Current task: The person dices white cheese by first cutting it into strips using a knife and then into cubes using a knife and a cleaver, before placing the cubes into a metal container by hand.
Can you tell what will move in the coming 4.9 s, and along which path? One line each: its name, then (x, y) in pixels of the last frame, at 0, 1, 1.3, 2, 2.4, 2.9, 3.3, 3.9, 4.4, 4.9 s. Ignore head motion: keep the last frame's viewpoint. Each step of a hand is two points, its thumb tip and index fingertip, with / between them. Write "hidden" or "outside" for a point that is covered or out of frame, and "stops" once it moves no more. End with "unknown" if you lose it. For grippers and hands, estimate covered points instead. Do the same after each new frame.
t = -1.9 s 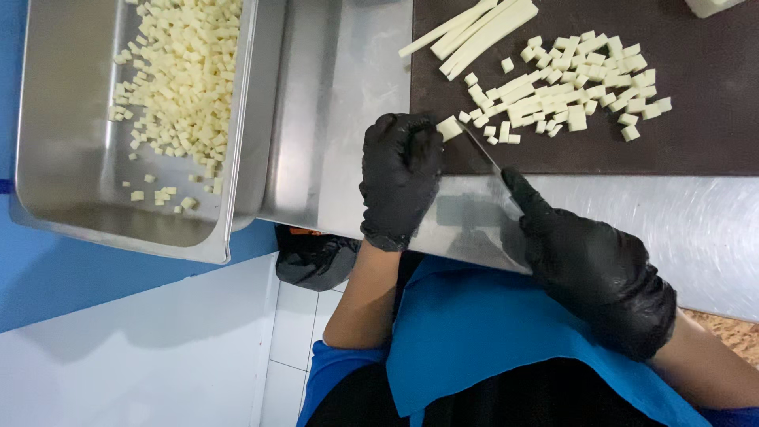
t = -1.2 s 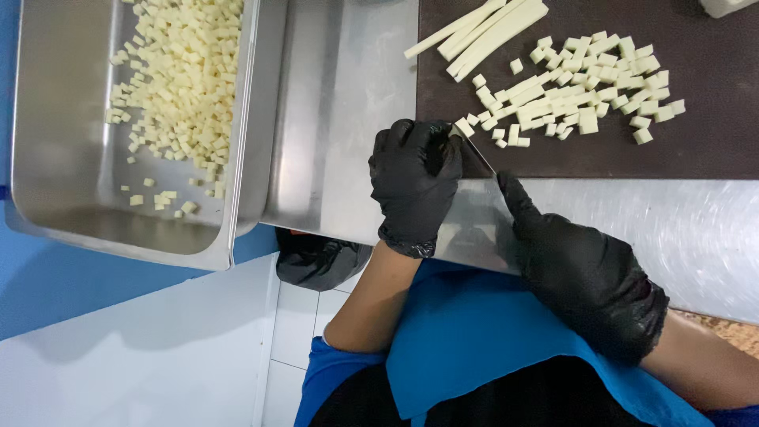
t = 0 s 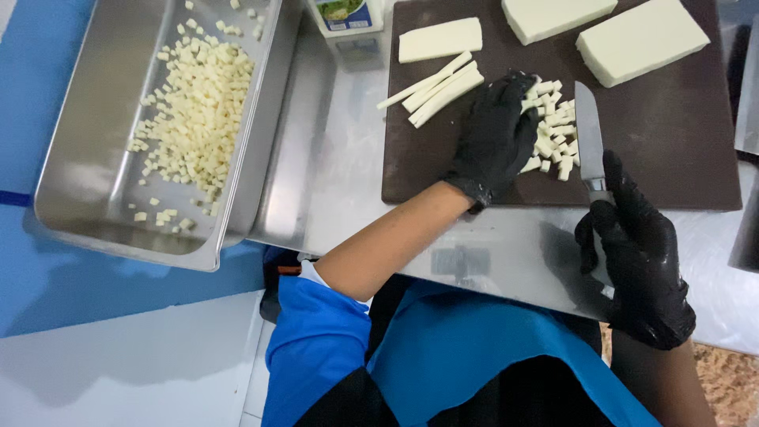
kitchen knife with grey handle: (596, 187) (495, 208) (492, 207) (513, 196) (508, 196) (508, 197) (534, 190) (521, 212) (518, 207) (507, 199)
bunch of white cheese strips: (438, 90) (441, 98) (448, 96) (451, 155) (451, 168) (453, 170) (442, 173) (449, 162) (455, 165) (452, 167)
left hand: (530, 111)/(529, 76) (446, 79)/(443, 67) (440, 79)/(443, 66) (448, 162)/(458, 147) (440, 178)/(448, 162) (451, 179)/(458, 153) (442, 112)/(444, 74) (430, 172)/(437, 141) (448, 190)/(449, 141) (457, 188)/(456, 134)
right hand: (594, 211)/(605, 162) (500, 246)/(494, 194) (505, 241)/(501, 190) (520, 236)/(522, 178) (518, 241)/(518, 181) (511, 242)/(516, 181) (537, 218)/(543, 166) (529, 263)/(536, 204) (524, 250)/(527, 194) (510, 231)/(509, 176)

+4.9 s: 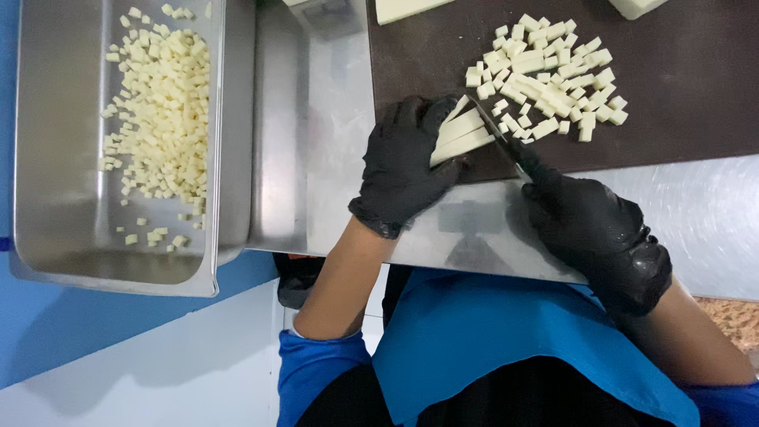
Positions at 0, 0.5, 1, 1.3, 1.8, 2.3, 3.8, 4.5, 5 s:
kitchen knife with grey handle: (517, 166) (520, 160) (512, 167) (508, 166) (505, 169) (505, 171) (486, 170) (478, 170) (474, 166)
bunch of white cheese strips: (452, 136) (458, 133) (459, 134) (457, 133) (461, 139) (452, 140) (444, 146) (434, 152) (436, 153)
left hand: (459, 161)/(452, 98) (466, 156)/(452, 94) (470, 148)/(453, 107) (471, 149)/(457, 104) (470, 159)/(458, 113) (460, 157)/(446, 114) (447, 162)/(435, 122) (436, 165)/(420, 126) (439, 168)/(424, 132)
right hand: (523, 203)/(518, 139) (531, 205)/(526, 138) (520, 229)/(518, 154) (516, 228)/(516, 153) (514, 225)/(511, 149) (511, 228)/(511, 153) (500, 234)/(495, 159) (499, 228)/(487, 154) (477, 216)/(475, 152)

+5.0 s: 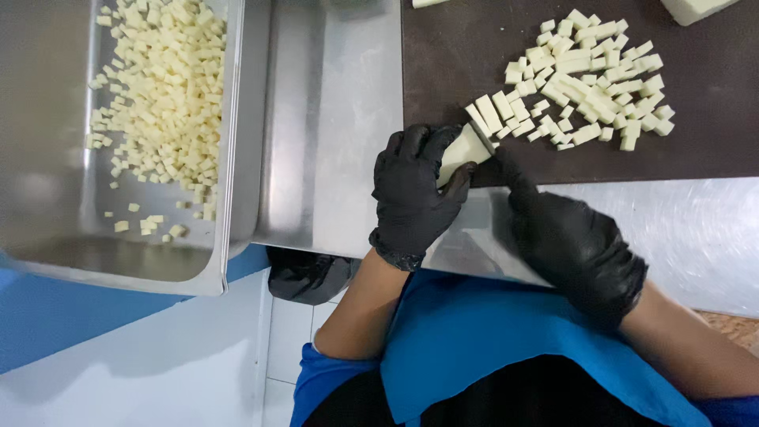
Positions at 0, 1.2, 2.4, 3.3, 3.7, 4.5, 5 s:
kitchen knife with grey handle: (504, 167) (494, 171) (492, 178) (487, 179) (481, 182) (477, 181) (472, 181)
bunch of white cheese strips: (461, 152) (451, 153) (451, 150) (449, 154) (449, 155) (445, 154) (444, 148)
left hand: (468, 167)/(456, 129) (455, 170)/(442, 132) (454, 168)/(440, 130) (445, 170)/(432, 142) (448, 171)/(436, 143) (441, 168)/(429, 142) (445, 174)/(426, 144)
right hand: (503, 220)/(507, 153) (508, 228)/(505, 160) (514, 238)/(503, 164) (506, 244)/(498, 170) (509, 249)/(491, 172) (502, 248)/(489, 174) (494, 239)/(480, 169)

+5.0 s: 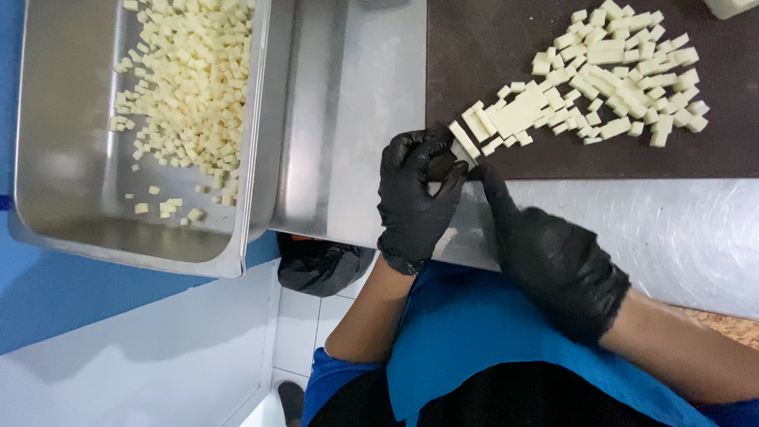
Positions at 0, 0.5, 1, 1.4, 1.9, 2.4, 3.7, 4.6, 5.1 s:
kitchen knife with grey handle: (486, 180) (554, 150) outside outside outside stops
heap of white cheese cubes: (611, 77) (611, 77) (611, 77) (625, 57) (624, 36) (628, 33) outside (485, 93) (574, 97)
left hand: (461, 170)/(445, 139) (470, 140)/(465, 104) outside (535, 129)/(503, 25) (598, 19)/outside (589, 16)/outside outside (220, 20)/outside (506, 146)/(544, 137)
right hand: (508, 239)/(497, 168) (566, 193)/(565, 123) outside (754, 126)/outside (618, 38)/outside (605, 36)/outside outside outside (537, 133)/(529, 51)

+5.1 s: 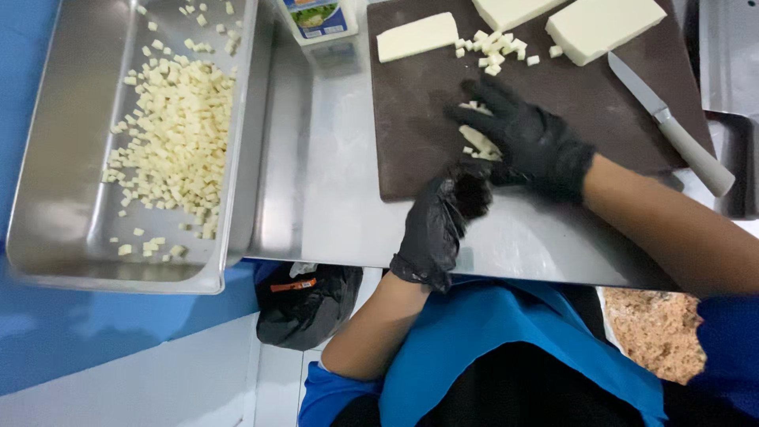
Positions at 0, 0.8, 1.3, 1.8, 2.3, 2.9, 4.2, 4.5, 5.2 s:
heap of white cheese cubes: (482, 136) (509, 189) (518, 154) (236, 67) (187, 112) (487, 58) (463, 94) (479, 98) (448, 102)
left hand: (445, 180)/(475, 172) (483, 179)/(515, 175) (490, 124)/(522, 132) (173, 20)/(203, 63) (139, 83)/(127, 111) (477, 109)/(445, 53) (416, 61)/(446, 54) (444, 84)/(488, 76) (434, 80)/(454, 74)
right hand: (467, 168)/(448, 109) (491, 192)/(483, 167) (501, 121)/(499, 132) (207, 23)/(213, 21) (218, 57)/(210, 43) (494, 59)/(493, 41) (471, 119)/(472, 102) (478, 71)/(484, 67) (528, 74)/(530, 52)

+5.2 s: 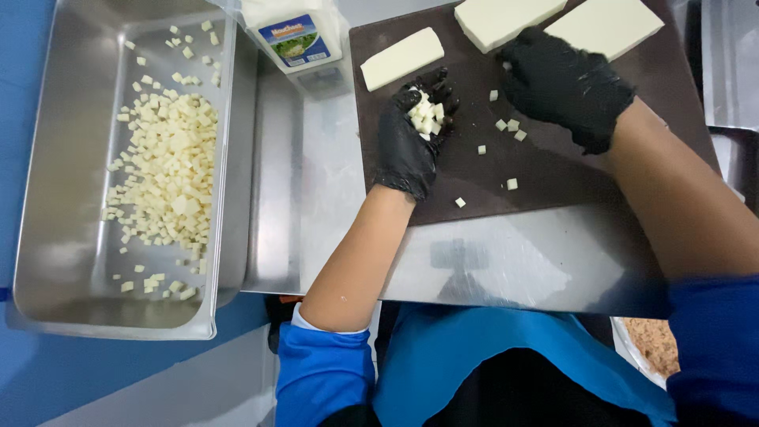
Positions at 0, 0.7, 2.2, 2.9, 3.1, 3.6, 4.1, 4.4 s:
heap of white cheese cubes: (426, 114) (434, 115) (424, 109) (311, 96) (170, 106) (145, 219) stops
left hand: (410, 91)/(431, 84) (410, 94)/(438, 90) (395, 83)/(412, 91) (331, 67)/(346, 50) (200, 86)/(203, 62) (86, 160)/(99, 186) (64, 191)/(63, 186) (95, 224)/(87, 214)
right hand: (510, 80)/(512, 55) (484, 132)/(482, 109) (476, 202)/(457, 182) (321, 78)/(308, 70) (186, 85)/(164, 74) (341, 130)/(344, 126) (212, 105)/(207, 93) (192, 160)/(174, 144)

